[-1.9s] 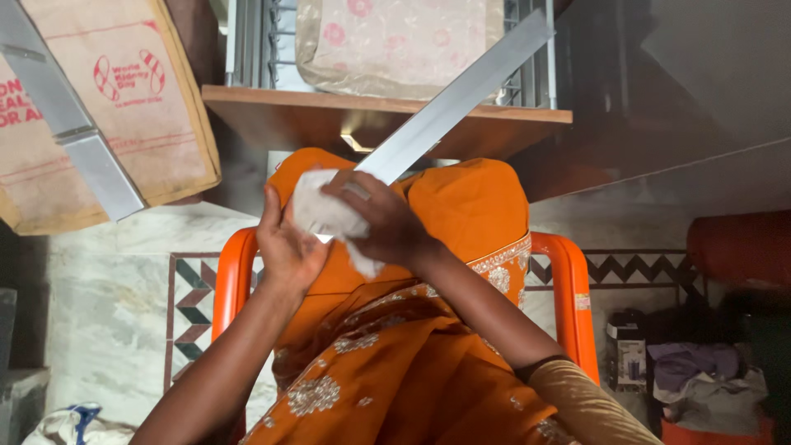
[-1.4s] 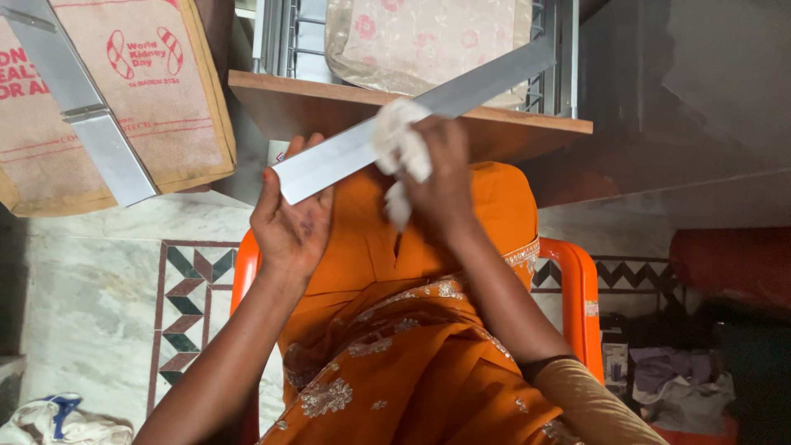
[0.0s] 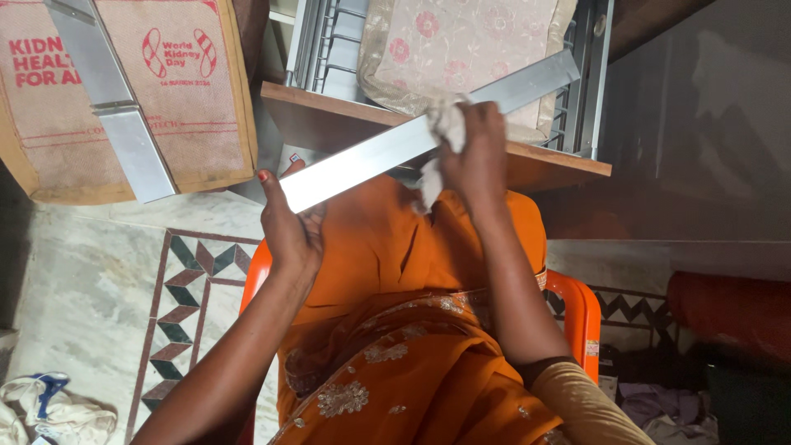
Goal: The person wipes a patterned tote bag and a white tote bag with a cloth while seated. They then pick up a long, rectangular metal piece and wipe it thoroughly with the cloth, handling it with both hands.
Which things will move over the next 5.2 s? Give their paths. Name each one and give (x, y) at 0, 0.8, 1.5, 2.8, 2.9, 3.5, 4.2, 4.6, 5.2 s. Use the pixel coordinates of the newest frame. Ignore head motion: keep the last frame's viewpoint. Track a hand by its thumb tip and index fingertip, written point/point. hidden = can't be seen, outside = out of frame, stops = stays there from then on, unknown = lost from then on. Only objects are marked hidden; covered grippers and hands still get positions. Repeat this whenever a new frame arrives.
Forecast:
long silver metal strip: (430, 131) (436, 144) (434, 141) (431, 151) (433, 151) (432, 152) (433, 149) (428, 151) (433, 143)
white wiping cloth: (442, 133) (363, 159) (522, 111) (553, 115) (558, 116) (545, 113) (550, 121) (573, 120) (453, 146)
right hand: (442, 139)/(458, 105) (378, 194)/(362, 145) (532, 131)/(547, 86) (568, 92)/(584, 78) (581, 93)/(592, 79) (548, 103)/(576, 82) (549, 148)/(563, 106) (570, 147)/(589, 108) (459, 165)/(468, 123)

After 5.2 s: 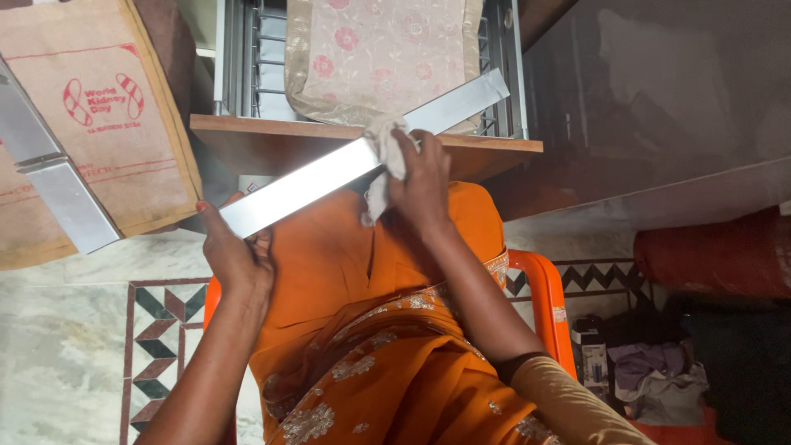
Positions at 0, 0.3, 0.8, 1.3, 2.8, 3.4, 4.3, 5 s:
long silver metal strip: (367, 155) (363, 155) (356, 154) (353, 154) (345, 139) (359, 140) (364, 162) (402, 168)
white wiping cloth: (387, 155) (445, 120) (404, 129) (276, 187) (259, 186) (320, 146) (479, 104) (541, 132)
left hand: (196, 205)/(239, 197) (194, 207)/(239, 199) (184, 207)/(232, 196) (182, 208)/(232, 197) (199, 191)/(222, 175) (194, 199)/(220, 183) (191, 215)/(222, 204) (209, 205)/(259, 204)
right hand: (397, 172)/(395, 131) (461, 116)/(466, 78) (414, 124)/(407, 92) (297, 202)/(267, 162) (280, 220)/(264, 187) (351, 181)/(319, 147) (494, 80)/(508, 64) (597, 103)/(566, 82)

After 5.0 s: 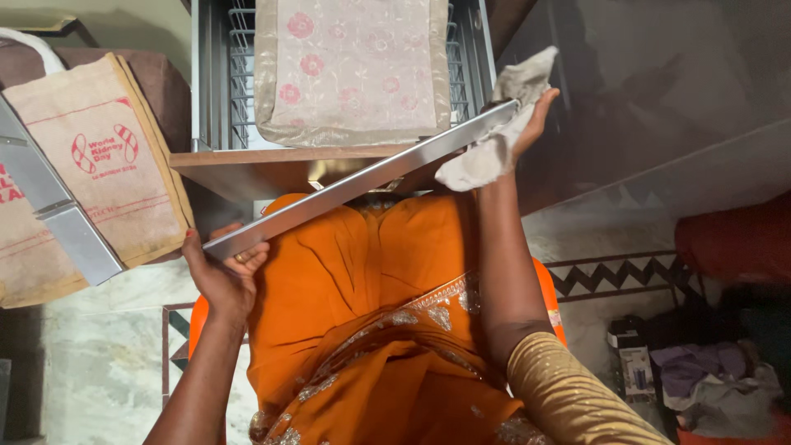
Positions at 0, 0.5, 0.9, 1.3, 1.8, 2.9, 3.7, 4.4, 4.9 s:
long silver metal strip: (363, 180) (410, 206) (419, 182) (374, 149) (389, 165) (331, 161) (280, 130) (247, 92) (241, 87)
white wiping cloth: (504, 130) (544, 141) (536, 104) (404, 145) (464, 28) (318, 142) (284, 161) (268, 112) (263, 99)
left hand: (185, 234)/(236, 229) (279, 287)/(307, 240) (325, 310)/(347, 273) (329, 300)/(345, 262) (336, 303)/(351, 260) (330, 270)/(333, 238) (309, 240)/(309, 216) (274, 178)/(257, 152) (263, 169)/(245, 145)
right hand: (556, 94)/(522, 77) (560, 97)/(550, 105) (580, 61)/(527, 21) (406, 123)/(429, 86) (479, 38)/outside (321, 167)/(327, 128) (290, 177)/(286, 154) (257, 109)/(245, 91) (258, 99)/(248, 78)

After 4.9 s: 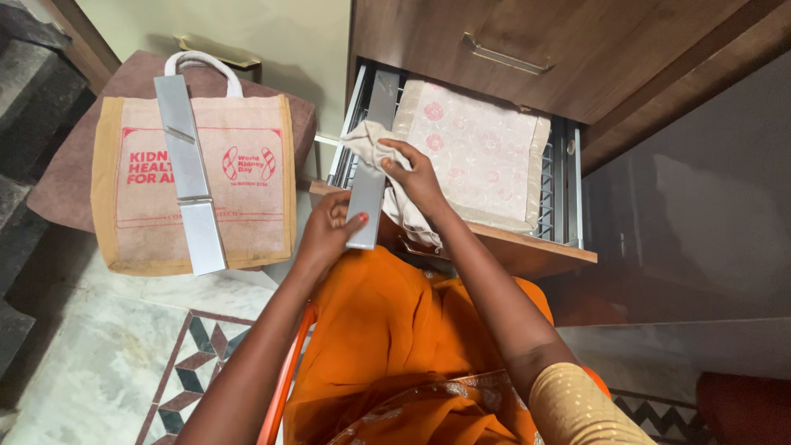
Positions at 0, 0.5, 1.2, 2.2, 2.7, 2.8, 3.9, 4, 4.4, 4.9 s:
long silver metal strip: (372, 150) (382, 136) (370, 145) (392, 148) (451, 175) (461, 185) (457, 199) (459, 199) (453, 199) (456, 212)
white wiping cloth: (386, 163) (393, 166) (400, 174) (414, 188) (486, 192) (523, 195) (501, 232) (500, 231) stops
left hand: (366, 218)/(354, 194) (371, 194)/(358, 173) (342, 187)/(336, 177) (352, 174)/(349, 162) (376, 180)/(382, 173) (388, 173)/(394, 170) (389, 164)/(396, 164) (385, 163)/(393, 164) (384, 171)/(396, 171) (377, 182)/(388, 167)
right hand: (382, 163)/(379, 144) (390, 159)/(389, 144) (405, 157)/(408, 144) (431, 157)/(439, 148) (494, 182)/(508, 168) (523, 193)/(537, 180) (515, 206)/(526, 199) (513, 204)/(525, 197) (509, 206)/(523, 195) (502, 214)/(518, 202)

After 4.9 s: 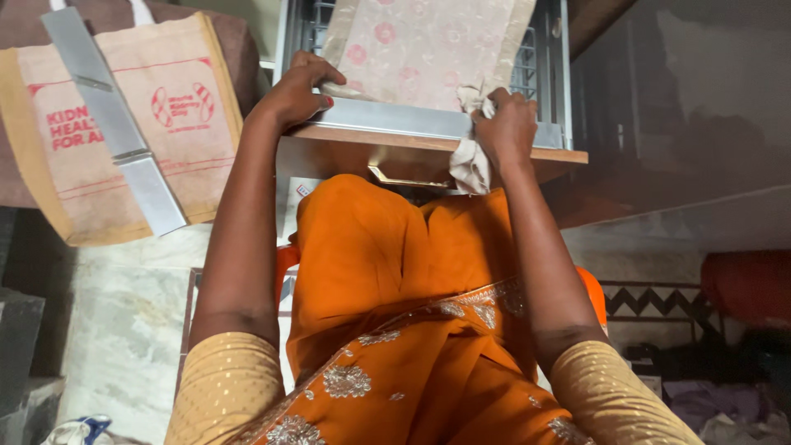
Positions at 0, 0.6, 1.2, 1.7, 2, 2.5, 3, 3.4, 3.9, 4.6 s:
long silver metal strip: (423, 121) (419, 117) (424, 116) (419, 115) (420, 119) (415, 114) (418, 120) (409, 113) (408, 110) (416, 107)
white wiping cloth: (471, 140) (474, 132) (470, 134) (478, 126) (475, 130) (454, 125) (298, 105) (351, 118) (461, 143) (483, 130)
left hand: (329, 102)/(339, 82) (258, 65)/(266, 50) (287, 99)/(285, 84) (290, 104)/(280, 81) (281, 91)/(281, 90) (280, 86)/(277, 82) (280, 93)/(282, 87) (270, 90)/(280, 86) (269, 85)/(281, 85) (214, 104)/(208, 84)
right hand: (475, 115)/(491, 98) (477, 105)/(493, 93) (480, 112)/(493, 96) (481, 111)/(494, 96) (480, 112)/(493, 98) (447, 94)/(460, 79) (295, 113)/(278, 92) (356, 113)/(341, 110) (470, 117)/(457, 115) (492, 117)/(493, 102)

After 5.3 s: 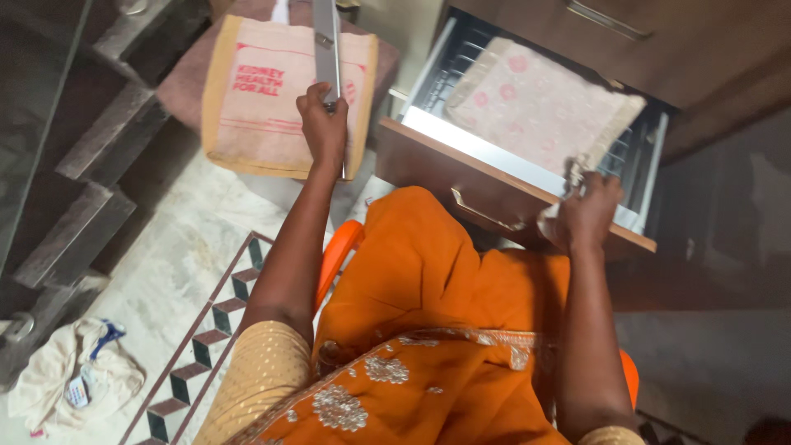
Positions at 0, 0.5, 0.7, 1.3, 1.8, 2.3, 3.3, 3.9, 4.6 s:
long silver metal strip with ridges: (328, 77) (490, 167) (512, 183) (518, 200) (519, 202) (519, 198) (521, 200) (517, 202) (518, 195)
white wiping cloth: (566, 198) (570, 186) (573, 198) (548, 164) (573, 165) (540, 235) (570, 210) (519, 194) (532, 179)
left hand: (342, 102)/(326, 86) (472, 188)/(478, 151) (489, 207)/(489, 156) (489, 226)/(506, 171) (491, 226)/(510, 175) (492, 222)/(507, 170) (492, 226)/(507, 175) (487, 227)/(479, 213) (482, 225)/(497, 202)
right hand: (577, 191)/(583, 179) (584, 181)/(588, 170) (595, 178)/(597, 168) (558, 174)/(559, 161) (584, 169)/(587, 158) (565, 219)/(567, 202) (617, 185)/(620, 182) (545, 177)/(553, 156) (503, 208)/(508, 176)

